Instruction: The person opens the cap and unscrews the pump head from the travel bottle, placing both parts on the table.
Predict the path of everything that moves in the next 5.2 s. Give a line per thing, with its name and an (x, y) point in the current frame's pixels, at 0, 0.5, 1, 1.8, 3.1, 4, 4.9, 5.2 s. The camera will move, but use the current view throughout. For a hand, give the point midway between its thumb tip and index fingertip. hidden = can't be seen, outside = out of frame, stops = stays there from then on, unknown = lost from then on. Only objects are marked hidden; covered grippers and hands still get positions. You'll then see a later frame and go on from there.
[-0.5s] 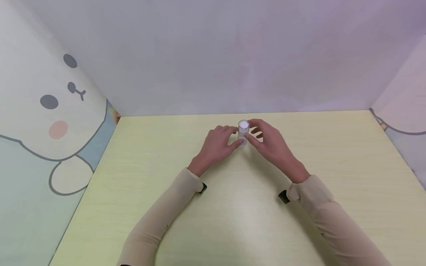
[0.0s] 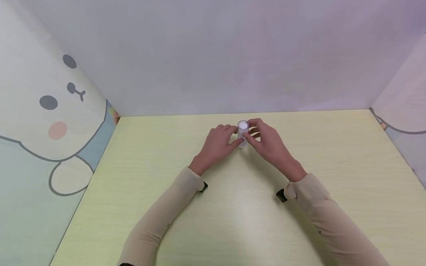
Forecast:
clear travel bottle body: (242, 140) (243, 138) (244, 138) (239, 145) (237, 150) (238, 154) (241, 156) (242, 155)
white pump head: (243, 130) (245, 129) (250, 131) (256, 138) (256, 148) (256, 153) (260, 147) (262, 143)
clear plastic cap: (243, 128) (246, 127) (251, 129) (258, 137) (259, 148) (258, 153) (263, 147) (266, 141)
left hand: (242, 137) (243, 136) (246, 138) (249, 145) (246, 151) (247, 154) (251, 156) (251, 154)
right hand: (246, 130) (248, 129) (253, 132) (262, 140) (257, 152) (260, 155) (270, 145) (272, 140)

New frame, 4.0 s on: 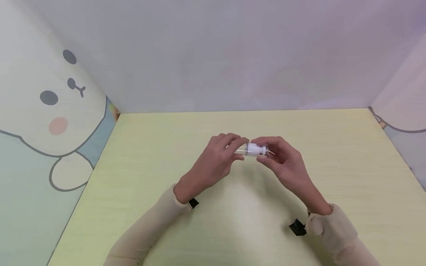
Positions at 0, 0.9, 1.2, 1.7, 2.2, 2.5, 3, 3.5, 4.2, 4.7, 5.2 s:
white pump head: (256, 150) (261, 145) (262, 141) (261, 141) (258, 144) (255, 143) (252, 143) stops
clear plastic cap: (258, 150) (263, 144) (266, 139) (270, 135) (272, 134) (275, 132) (272, 136) (273, 142) (272, 147) stops
right hand: (260, 153) (270, 142) (272, 138) (277, 133) (281, 131) (285, 129) (275, 133) (272, 141) (273, 147) (272, 148) (276, 145)

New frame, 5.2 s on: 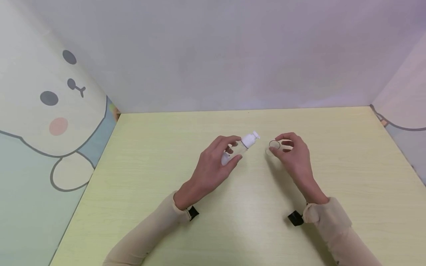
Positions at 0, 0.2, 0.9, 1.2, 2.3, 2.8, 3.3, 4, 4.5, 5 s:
clear travel bottle body: (233, 151) (233, 151) (236, 152) (238, 154) (238, 157) stops
white pump head: (250, 139) (250, 139) (253, 140) (255, 141) (253, 145) (253, 147) (253, 146) (252, 146) (250, 145) (254, 148)
left hand: (241, 150) (240, 149) (244, 152) (245, 154) (247, 158) stops
right hand: (276, 144) (275, 140) (263, 140) (260, 142) (254, 148) (255, 150) (256, 148) (256, 147) (254, 146) (256, 149)

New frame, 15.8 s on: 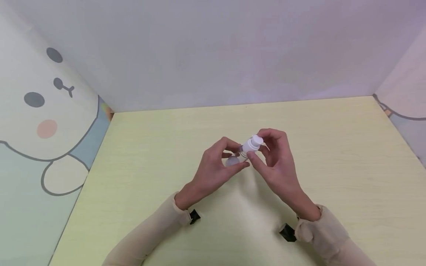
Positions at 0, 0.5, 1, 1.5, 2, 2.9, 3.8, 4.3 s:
clear travel bottle body: (236, 157) (236, 157) (238, 156) (237, 155) (235, 153) hidden (231, 148) (229, 146)
white pump head: (252, 145) (252, 142) (253, 139) (253, 133) (253, 131) (249, 138) (246, 145) (246, 146)
right hand: (255, 145) (256, 144) (256, 139) (255, 133) (254, 130) (248, 138) (245, 146) (244, 147)

